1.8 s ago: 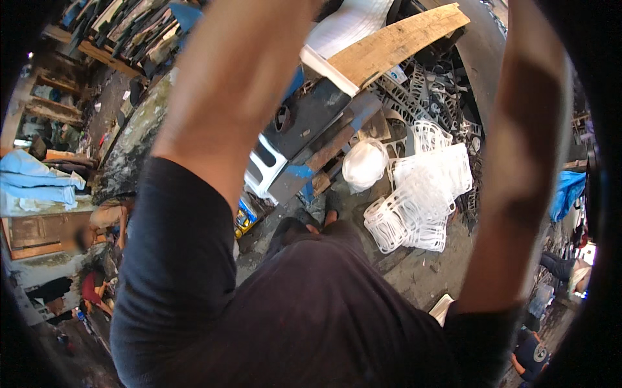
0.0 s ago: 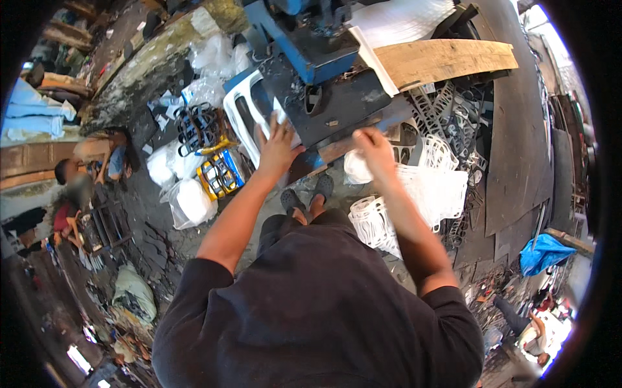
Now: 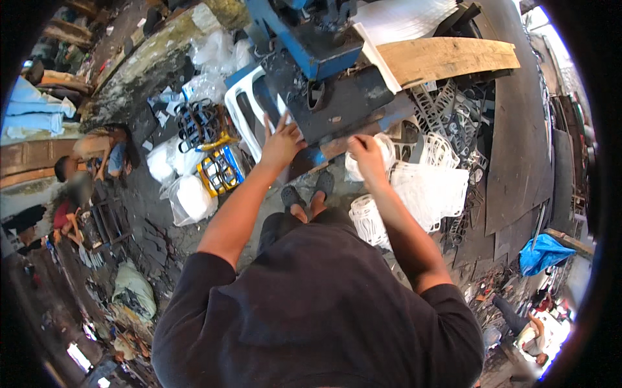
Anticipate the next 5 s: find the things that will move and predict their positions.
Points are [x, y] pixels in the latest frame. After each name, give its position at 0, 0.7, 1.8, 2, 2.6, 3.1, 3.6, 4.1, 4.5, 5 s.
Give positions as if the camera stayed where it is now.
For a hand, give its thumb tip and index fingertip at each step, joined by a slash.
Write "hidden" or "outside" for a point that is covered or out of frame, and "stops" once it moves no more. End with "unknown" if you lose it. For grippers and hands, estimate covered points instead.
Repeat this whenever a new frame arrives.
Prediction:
blue sole-shaped cutting die: hidden [296, 130] [279, 147] [282, 149] [294, 157] [322, 173] [340, 187] [326, 200] [361, 172] [390, 153]
folded white sheet with sole-shaped cutouts: [254, 112] [277, 139] [253, 138] [257, 134] [273, 142] [273, 142] [273, 142] [273, 142] [273, 142] [274, 132]
white cut-out sole pieces: hidden hidden [278, 142] [280, 143] [293, 156] [317, 180] [369, 169] [361, 152] hidden hidden
left hand: [301, 147]/[295, 133] [285, 111]/[287, 116] [254, 106]/[269, 107] [264, 104]/[270, 104] [277, 142]/[254, 132] [329, 193]/[312, 154] [348, 201]/[337, 170] [333, 211]/[319, 186] [373, 187]/[343, 164] [243, 96]/[222, 81]
right hand: [350, 139]/[353, 137] [323, 143]/[324, 140] [271, 122]/[278, 114] [275, 127]/[282, 120] [300, 137]/[306, 116] [330, 169]/[333, 155] [386, 166]/[397, 161] [370, 139]/[378, 138] [372, 184]/[357, 193] [399, 162]/[381, 158]

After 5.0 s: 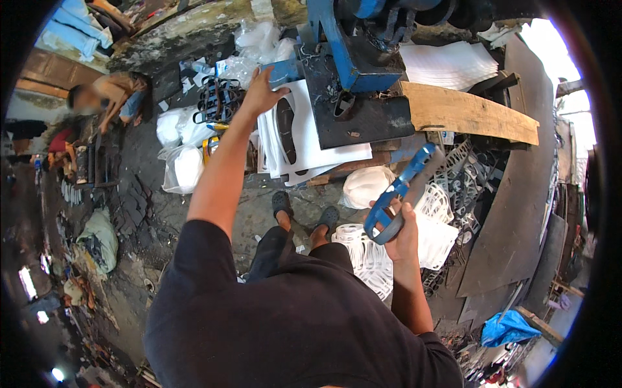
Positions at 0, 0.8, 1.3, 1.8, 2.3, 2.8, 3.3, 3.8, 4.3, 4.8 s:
blue sole-shaped cutting die: [400, 192] [325, 177] [320, 178] [299, 132] [299, 121] [303, 128] [324, 134] stops
left hand: [284, 87]/[271, 64] [306, 134]/[304, 133] [277, 135]/[277, 122] [290, 131]/[292, 125] [293, 130]/[293, 126] [291, 130]/[293, 126] [315, 117]/[314, 114] [311, 92]/[317, 81] [307, 90]/[313, 83] [309, 92]/[317, 79]
right hand: [406, 203]/[390, 194] [325, 181]/[334, 177] [329, 193]/[328, 184] [292, 154]/[310, 141] [287, 149]/[309, 133] [302, 157]/[328, 154] [359, 152]/[354, 152] [348, 160]/[345, 160] [345, 162]/[343, 158] [314, 158]/[342, 149]

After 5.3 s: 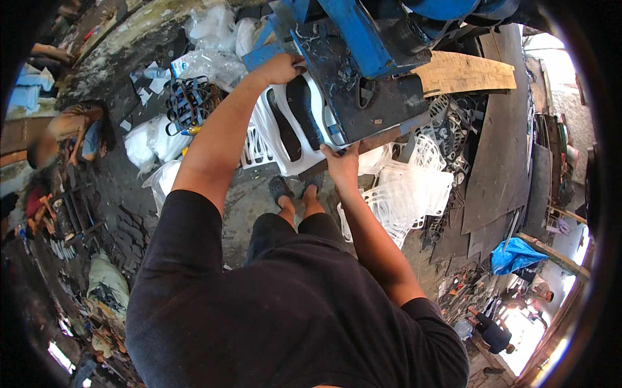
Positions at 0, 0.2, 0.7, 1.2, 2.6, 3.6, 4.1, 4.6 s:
folded white sheet with sole-shaped cutouts: [294, 124] [298, 123] [298, 125] [299, 124] [295, 121] [305, 117] [306, 109] [434, 161]
left hand: [301, 71]/[303, 59] [305, 65]/[303, 59] [302, 65]/[301, 57] [302, 65]/[301, 57] [300, 79]/[301, 61] [301, 72]/[306, 82] [302, 48]/[329, 58] [490, 14]/outside
right hand: [323, 147]/[353, 136] [332, 151]/[367, 140] [335, 144]/[353, 133] [335, 147]/[352, 133] [325, 140]/[358, 140] [362, 135]/[356, 134] [371, 127]/[366, 123] [480, 97]/[482, 97]

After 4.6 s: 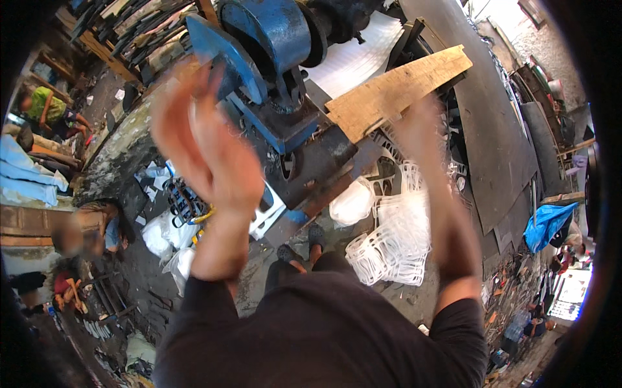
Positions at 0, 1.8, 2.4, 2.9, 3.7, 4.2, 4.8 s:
blue sole-shaped cutting die: hidden hidden hidden [292, 207] [258, 205] [269, 203] [282, 196]
folded white sheet with sole-shaped cutouts: [265, 209] [265, 209] [243, 188] [275, 210] [247, 203] [245, 200] [253, 197]
white cut-out sole pieces: hidden hidden hidden hidden [257, 205] [268, 201] [282, 192]
left hand: [224, 99]/[205, 67] [412, 87]/[417, 55] [289, 217]/[280, 209] [275, 188]/[266, 189] [243, 189]/[260, 186] [252, 183]/[260, 182] [258, 188]/[261, 183]
right hand: [394, 112]/[401, 109] [478, 46]/[482, 33] [318, 187]/[315, 186] [316, 208]/[313, 205] [245, 194]/[259, 164] [257, 176]/[262, 165] [271, 162]/[277, 153]

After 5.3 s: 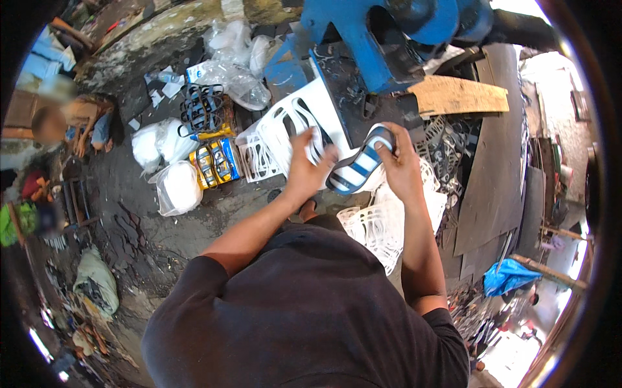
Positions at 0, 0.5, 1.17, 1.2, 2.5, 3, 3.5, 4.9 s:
blue sole-shaped cutting die: [363, 161] [370, 187] [358, 195] [357, 195] [444, 168] [444, 184] [435, 171] [419, 118]
folded white sheet with sole-shaped cutouts: [303, 126] [303, 126] [303, 126] [303, 126] [294, 130] [298, 126] [302, 129] [302, 164]
white cut-out sole pieces: [363, 162] [361, 184] [365, 170] [364, 171] hidden hidden hidden hidden
left hand: [335, 155]/[308, 127] [358, 202]/[360, 169] [356, 211]/[348, 188] [355, 211]/[347, 189] [323, 123]/[314, 126] [322, 123]/[323, 121] [324, 131]/[328, 136] [298, 165]/[288, 164]
right hand: [378, 145]/[385, 127] [367, 182]/[362, 179] [377, 169]/[382, 161] [376, 169]/[381, 163] [432, 172]/[433, 153] [435, 186]/[436, 171] [419, 175]/[426, 160] [325, 153]/[327, 138]

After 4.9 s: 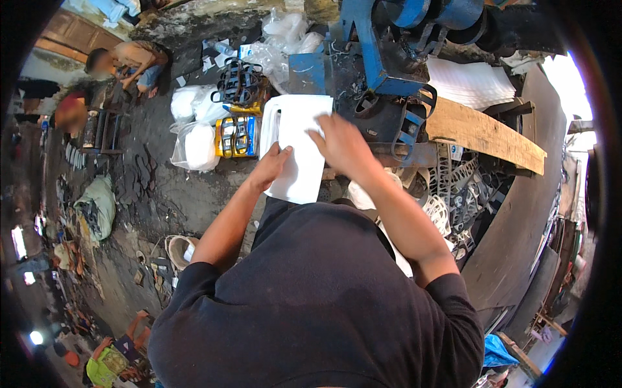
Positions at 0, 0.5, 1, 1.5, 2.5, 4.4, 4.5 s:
blue sole-shaped cutting die: [413, 123] [413, 123] [413, 123] [425, 125] [317, 121] stops
folded white sheet with sole-shaped cutouts: [295, 145] [295, 151] [297, 148] [297, 129] [296, 121] [291, 123] [290, 123]
left hand: [292, 146]/[287, 145] [291, 148]/[287, 144] [294, 141]/[293, 135] [293, 121]/[292, 115] [301, 79]/[303, 74] [300, 127]/[294, 117] [297, 125]/[292, 116]
right hand: [311, 135]/[321, 125] [299, 110]/[297, 104] [341, 94]/[342, 83] [417, 128]/[432, 123] [320, 164]/[321, 164] [321, 126]/[341, 118] [313, 131]/[337, 118]

